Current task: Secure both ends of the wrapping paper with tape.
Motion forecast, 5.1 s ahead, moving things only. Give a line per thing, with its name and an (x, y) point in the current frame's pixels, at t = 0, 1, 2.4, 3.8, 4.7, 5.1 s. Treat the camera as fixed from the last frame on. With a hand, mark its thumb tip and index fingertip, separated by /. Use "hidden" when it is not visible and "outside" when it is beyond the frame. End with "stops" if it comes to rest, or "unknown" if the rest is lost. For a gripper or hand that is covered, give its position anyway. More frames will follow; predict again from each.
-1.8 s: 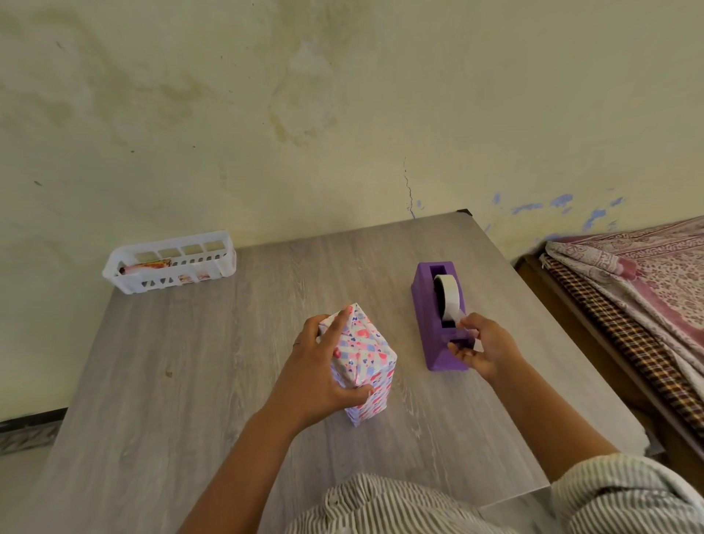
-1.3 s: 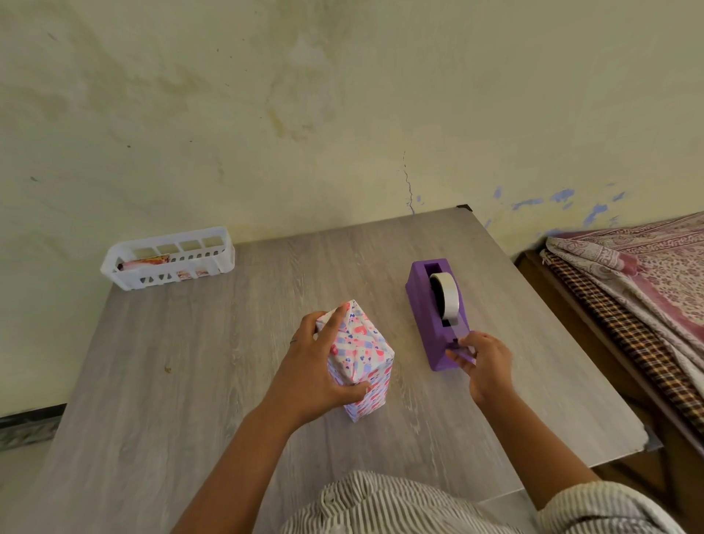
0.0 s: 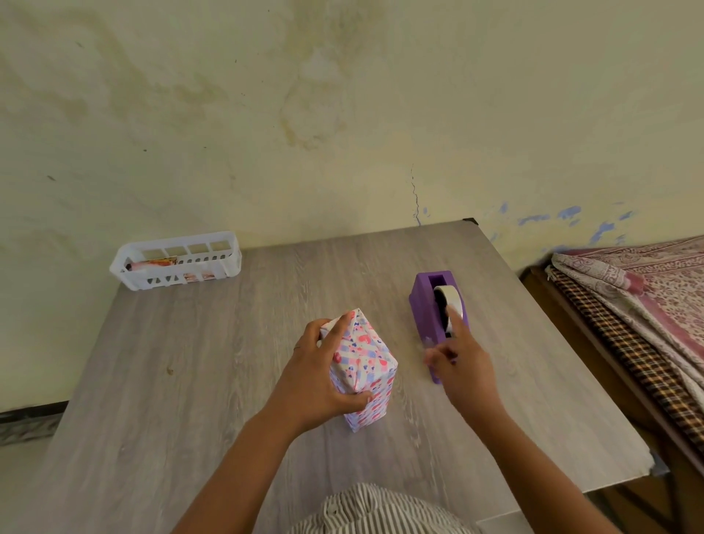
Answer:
box wrapped in heart-patterned paper: (364, 367) (365, 369) (364, 369) (364, 369) (390, 372) (391, 372)
piece of clear tape: (431, 346) (360, 319) hidden hidden hidden hidden
piece of clear tape: hidden hidden (466, 340) (460, 346) (375, 319) hidden
left hand: (375, 398)/(352, 312) (374, 400)/(337, 307) (375, 397)/(337, 316) (376, 396)/(338, 315) (413, 405)/(370, 310) (415, 405)/(373, 320)
right hand: (432, 350)/(434, 322) (360, 318)/(390, 339) (465, 348)/(468, 344) (463, 359)/(458, 353) (364, 334)/(374, 306) (368, 341)/(394, 318)

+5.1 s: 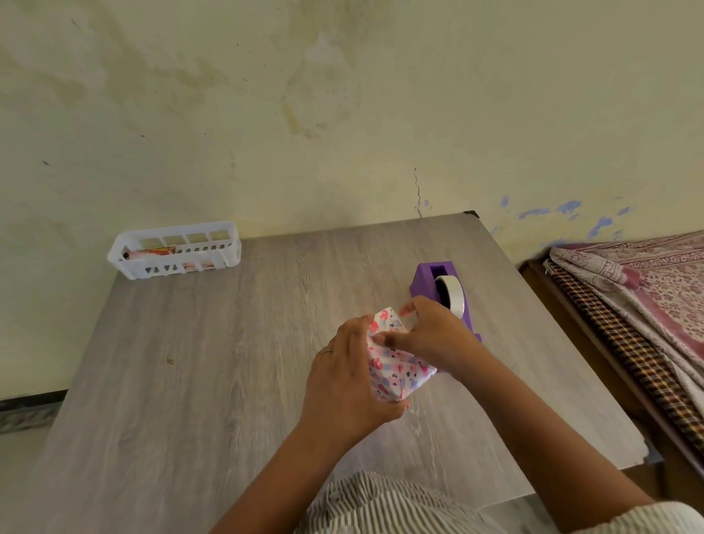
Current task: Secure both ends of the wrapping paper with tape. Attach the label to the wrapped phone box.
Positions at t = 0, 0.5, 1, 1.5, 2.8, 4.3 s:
box wrapped in heart-patterned paper: (396, 362) (385, 349) (380, 340) (365, 376) (355, 361) (355, 361)
white plastic basket: (176, 251) (176, 251) (176, 251) (176, 251) (176, 251) (157, 334)
left hand: (420, 394)/(378, 311) (413, 389)/(372, 311) (357, 364)/(309, 325) (314, 377)/(314, 358) (266, 364)/(256, 353) (168, 370)/(177, 365)
right hand: (373, 332)/(398, 309) (370, 353)/(392, 302) (434, 336)/(434, 321) (411, 357)/(402, 366) (347, 338)/(340, 322) (246, 329)/(237, 333)

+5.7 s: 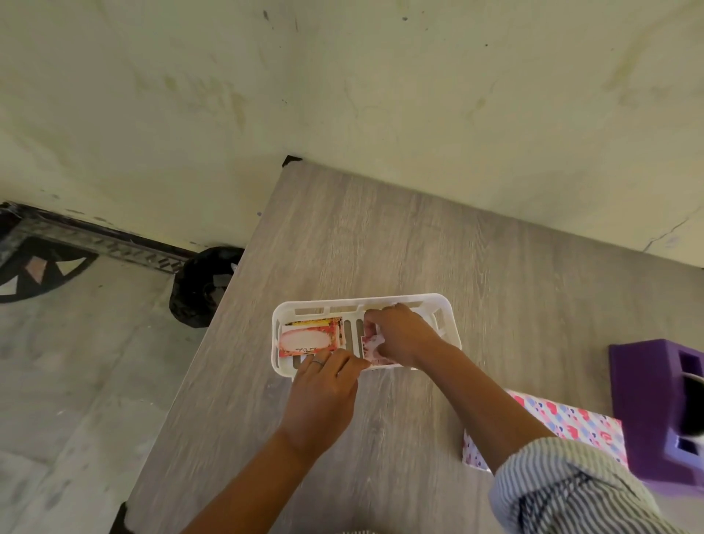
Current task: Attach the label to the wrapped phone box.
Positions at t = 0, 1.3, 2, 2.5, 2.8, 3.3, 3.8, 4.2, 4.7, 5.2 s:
box wrapped in heart-patterned paper: (556, 429) (556, 429) (556, 429) (556, 429) (556, 429) (556, 429) (556, 429) (556, 429) (540, 455) (543, 453)
gift label with red-orange border: (307, 339) (321, 360) (452, 518) outside outside outside outside outside outside outside
white label backing paper: hidden hidden hidden (425, 412) (438, 444) (388, 533) stops
left hand: (356, 375)/(360, 364) (311, 347)/(311, 324) (416, 421)/(424, 425) (406, 396)/(406, 392) (421, 420)/(425, 413) (546, 508)/(537, 480) (542, 433)/(534, 429) (522, 412)/(516, 412) (517, 406)/(501, 389) (513, 405)/(496, 387)
right hand: (376, 347)/(366, 329) (337, 333)/(334, 333) (419, 448)/(419, 439) (527, 472)/(539, 458) (545, 492)/(532, 473) (576, 490)/(559, 492) (592, 447)/(595, 480) (582, 429)/(569, 441) (526, 406)/(542, 385) (522, 415)/(549, 377)

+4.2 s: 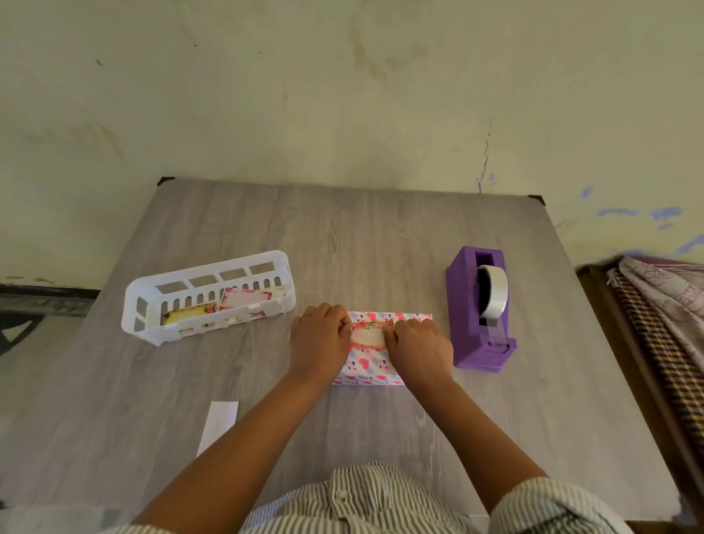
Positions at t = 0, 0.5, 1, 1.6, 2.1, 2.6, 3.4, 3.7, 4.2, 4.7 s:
left hand: (348, 320)/(345, 322) (345, 317)/(333, 307) (343, 318)/(331, 307) (341, 319)/(330, 307) (341, 320)/(331, 309) (343, 318)/(331, 307) (353, 317)/(346, 307) stops
right hand: (393, 321)/(395, 338) (352, 315)/(371, 300) (350, 323)/(380, 294) (345, 337)/(375, 295) (346, 342)/(376, 296) (392, 323)/(396, 310) (376, 319)/(377, 310) (375, 320)/(378, 301) (347, 329)/(377, 272) (381, 345)/(405, 304)

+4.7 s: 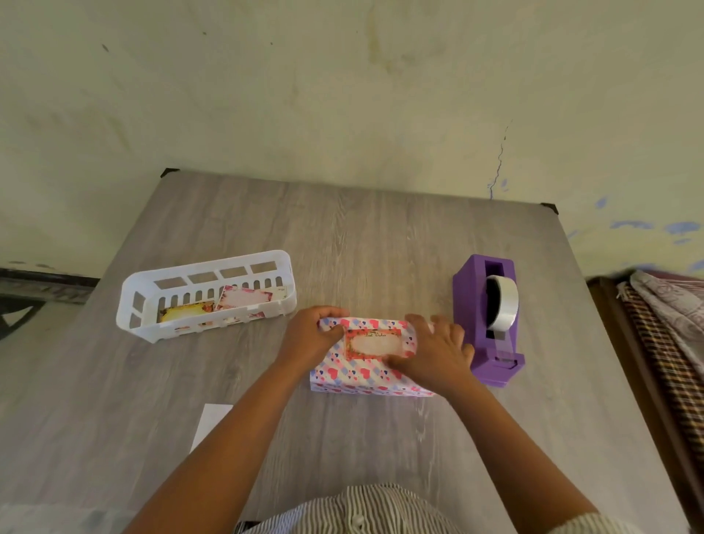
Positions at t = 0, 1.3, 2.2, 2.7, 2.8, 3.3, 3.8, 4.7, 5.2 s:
left hand: (344, 322)/(346, 310) (346, 318)/(348, 313) (351, 321)/(350, 313) (347, 324)/(349, 314) (348, 324)/(350, 315) (349, 323)/(347, 314) (353, 326)/(348, 309) (340, 373)/(322, 340) (229, 437)/(197, 407)
right hand: (383, 354)/(409, 312) (403, 359)/(400, 328) (391, 329)/(402, 330) (398, 323)/(420, 315) (399, 326)/(421, 310) (403, 354)/(417, 319) (399, 349)/(416, 313) (413, 365)/(439, 343) (413, 368)/(434, 337)

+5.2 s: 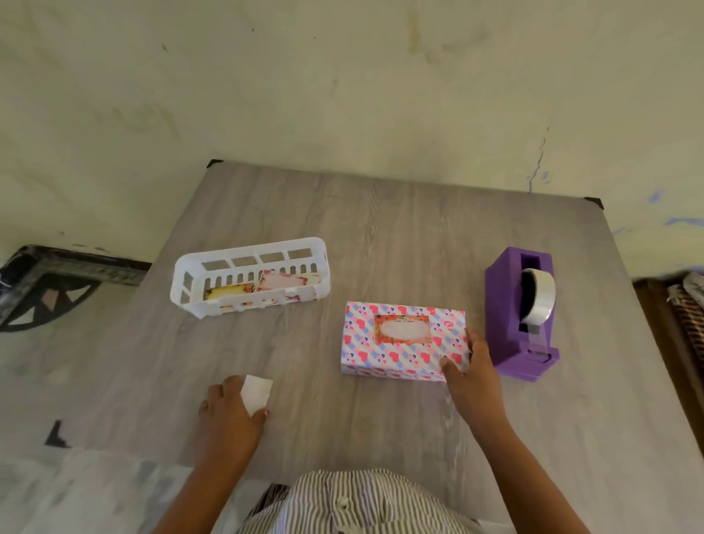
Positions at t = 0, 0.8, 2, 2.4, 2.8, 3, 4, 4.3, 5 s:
box wrapped in heart-patterned paper: (405, 344) (408, 330) (398, 346) (407, 343) (412, 321) (425, 264) (422, 182) stops
white label backing paper: (255, 394) (284, 349) stops
left hand: (266, 408)/(238, 380) (379, 381)/(375, 334) (379, 348)/(361, 290) (379, 346)/(356, 289) (375, 342)/(362, 305) (384, 282)/(373, 245) (386, 184)/(385, 171) (391, 207)/(385, 187) (482, 286)/(488, 261)
right hand: (444, 356)/(465, 327) (380, 346)/(390, 328) (381, 305)/(386, 301) (431, 315)/(449, 300) (458, 331)/(457, 330) (469, 278)/(466, 277) (464, 198)/(458, 195) (486, 201)/(484, 189) (541, 376)/(555, 346)

